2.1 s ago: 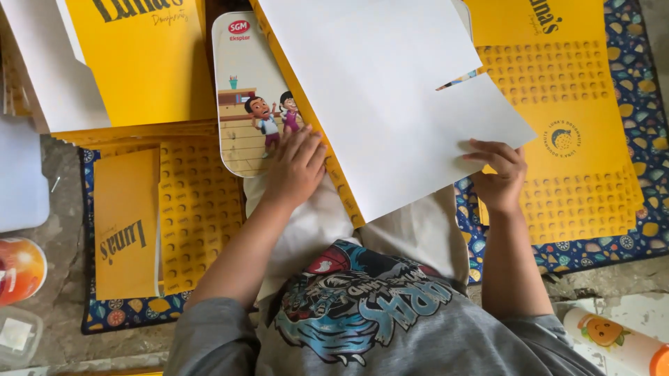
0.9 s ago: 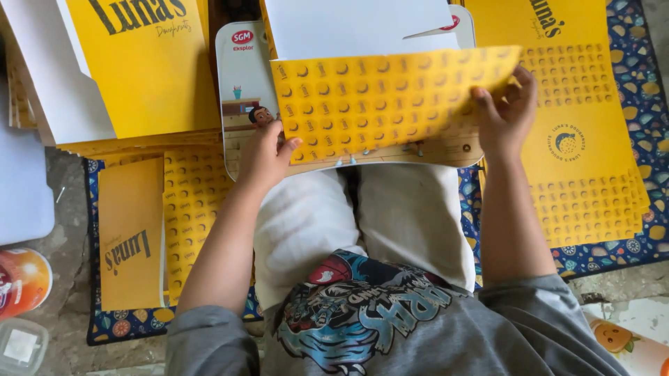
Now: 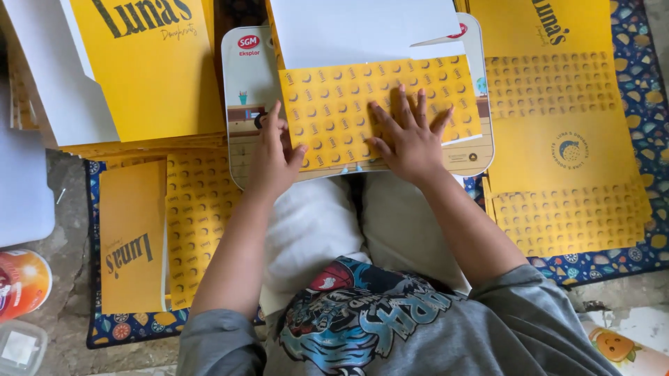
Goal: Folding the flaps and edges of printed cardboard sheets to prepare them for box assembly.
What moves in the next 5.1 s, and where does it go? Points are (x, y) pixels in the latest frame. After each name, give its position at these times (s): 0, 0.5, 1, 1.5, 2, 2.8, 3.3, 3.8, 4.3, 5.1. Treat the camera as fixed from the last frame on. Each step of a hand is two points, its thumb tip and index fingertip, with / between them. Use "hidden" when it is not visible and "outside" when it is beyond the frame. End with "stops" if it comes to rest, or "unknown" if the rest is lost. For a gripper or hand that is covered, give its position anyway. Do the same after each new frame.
yellow and white printed cardboard sheet: (371, 50) (373, 48) (372, 47) (373, 45) (374, 44) (380, 46) (384, 50) (381, 51) (389, 42) (339, 168)
left hand: (303, 146)/(280, 105) (308, 155)/(289, 103) (310, 157)/(297, 89) (308, 157)/(287, 69) (309, 154)/(290, 63) (323, 114)/(295, 84) (319, 118)/(295, 84) (309, 103)/(295, 82) (308, 74)/(294, 58) (283, 78)/(273, 52)
right hand: (369, 137)/(374, 105) (374, 140)/(378, 106) (375, 140)/(381, 107) (374, 140)/(381, 107) (373, 139)/(378, 108) (365, 139)/(380, 108) (331, 155)/(344, 113) (430, 131)/(459, 95) (426, 132)/(457, 98) (417, 121)/(431, 93)

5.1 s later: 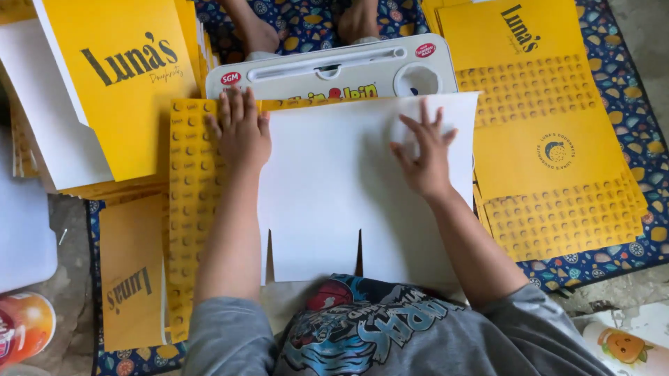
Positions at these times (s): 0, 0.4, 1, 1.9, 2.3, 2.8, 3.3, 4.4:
yellow and white printed cardboard sheet: (324, 193) (347, 189) (346, 195) (350, 198) (348, 195) (348, 197) (351, 197) (322, 187)
left hand: (263, 114)/(251, 92) (282, 126)/(259, 103) (287, 134)/(276, 112) (335, 155)/(311, 120) (331, 156)/(317, 121) (339, 155)/(313, 122) (384, 141)/(381, 108) (367, 117)/(357, 92)
right hand: (391, 142)/(400, 116) (298, 132)/(299, 93) (356, 121)/(363, 98) (397, 126)/(413, 101) (313, 145)/(319, 116) (443, 108)/(452, 94) (442, 117)/(457, 94) (356, 122)/(348, 87)

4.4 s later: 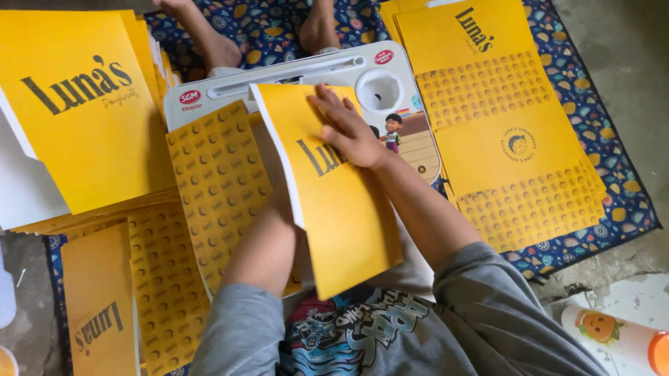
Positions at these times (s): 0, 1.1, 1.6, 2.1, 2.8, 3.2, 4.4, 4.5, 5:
yellow and white printed cardboard sheet: (293, 198) (301, 206) (300, 201) (299, 198) (302, 199) (303, 203) (306, 203) (305, 203) (301, 214)
left hand: (332, 124)/(321, 99) (260, 102)/(245, 97) (286, 112)/(275, 108) (285, 117)/(279, 112) (287, 118)/(279, 112) (280, 103)/(270, 94) (301, 129)/(279, 100) (302, 129)/(278, 100) (283, 113)/(264, 117)
right hand: (319, 131)/(309, 96) (302, 132)/(320, 94) (363, 93)/(363, 91) (364, 80)/(361, 84) (368, 78)/(368, 82) (301, 124)/(301, 101) (338, 127)/(365, 83) (333, 126)/(361, 82) (310, 112)/(333, 66)

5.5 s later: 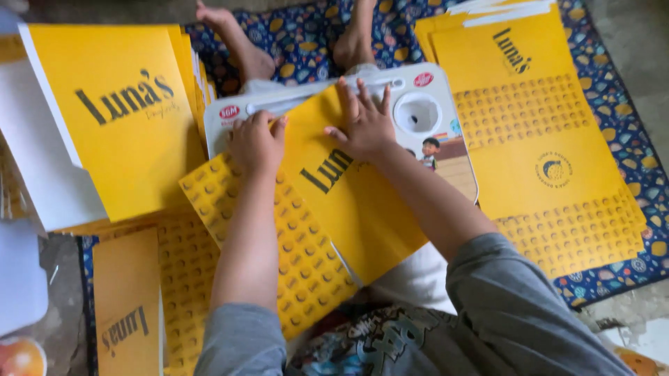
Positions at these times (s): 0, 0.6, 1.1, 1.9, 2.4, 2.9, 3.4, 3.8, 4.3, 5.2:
yellow and white printed cardboard sheet: (314, 209) (303, 204) (268, 115) (334, 135) (331, 136) (295, 136) (293, 138) (337, 127) (349, 124) (357, 127)
left hand: (284, 124)/(272, 122) (278, 117)/(268, 115) (152, 134)/(161, 133) (335, 213)/(321, 178) (295, 197)/(294, 192) (263, 213)/(208, 212) (295, 221)/(267, 211) (300, 219)/(305, 204) (329, 221)/(323, 202) (315, 212)/(323, 199)
right hand: (323, 132)/(342, 86) (396, 223)/(403, 180) (445, 170)/(480, 133) (360, 196)/(359, 152) (368, 202)/(358, 153) (370, 204)/(360, 170) (301, 236)/(296, 205) (310, 208)/(314, 211) (320, 196)/(327, 203) (334, 191)/(344, 197)

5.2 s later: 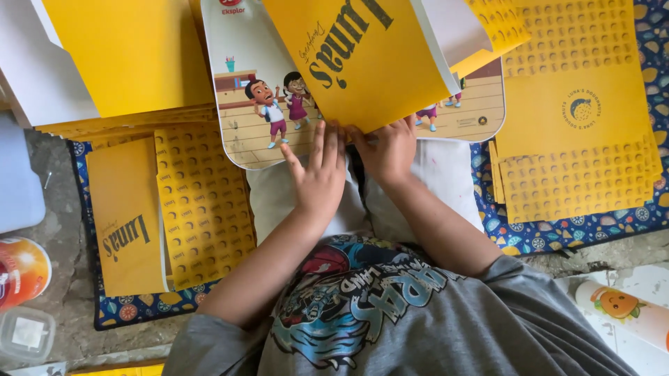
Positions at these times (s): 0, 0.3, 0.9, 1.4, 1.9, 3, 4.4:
yellow and white printed cardboard sheet: (392, 47) (389, 48) (393, 48) (382, 48) (387, 46) (379, 40) (381, 34)
left hand: (329, 146)/(340, 133) (332, 149)/(343, 127) (335, 150)/(344, 142) (338, 143)/(339, 146) (348, 144)/(347, 135) (344, 141)/(354, 119) (365, 124)/(378, 106)
right hand: (353, 125)/(363, 134) (347, 122)/(363, 128) (348, 124)/(366, 117) (365, 120)/(373, 134) (415, 95)/(432, 115) (419, 115)/(426, 87) (426, 107)/(428, 87)

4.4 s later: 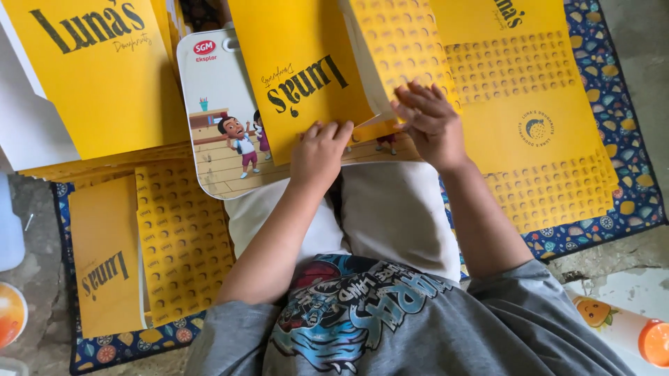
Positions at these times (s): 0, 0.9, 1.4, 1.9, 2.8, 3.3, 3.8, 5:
yellow and white printed cardboard sheet: (345, 61) (347, 66) (345, 59) (339, 66) (314, 90) (100, 247) (136, 240) (132, 247)
left hand: (339, 142)/(349, 125) (345, 138)/(355, 127) (340, 133)/(318, 119) (320, 144)/(277, 110) (243, 173)/(211, 134) (35, 354)/outside (115, 299)/(70, 288) (154, 305)/(168, 292)
right hand: (391, 123)/(390, 104) (386, 126)/(380, 117) (381, 126)/(394, 100) (392, 116)/(434, 73) (393, 129)/(404, 119) (198, 275)/(198, 245) (193, 283)/(167, 260) (191, 304)/(162, 268)

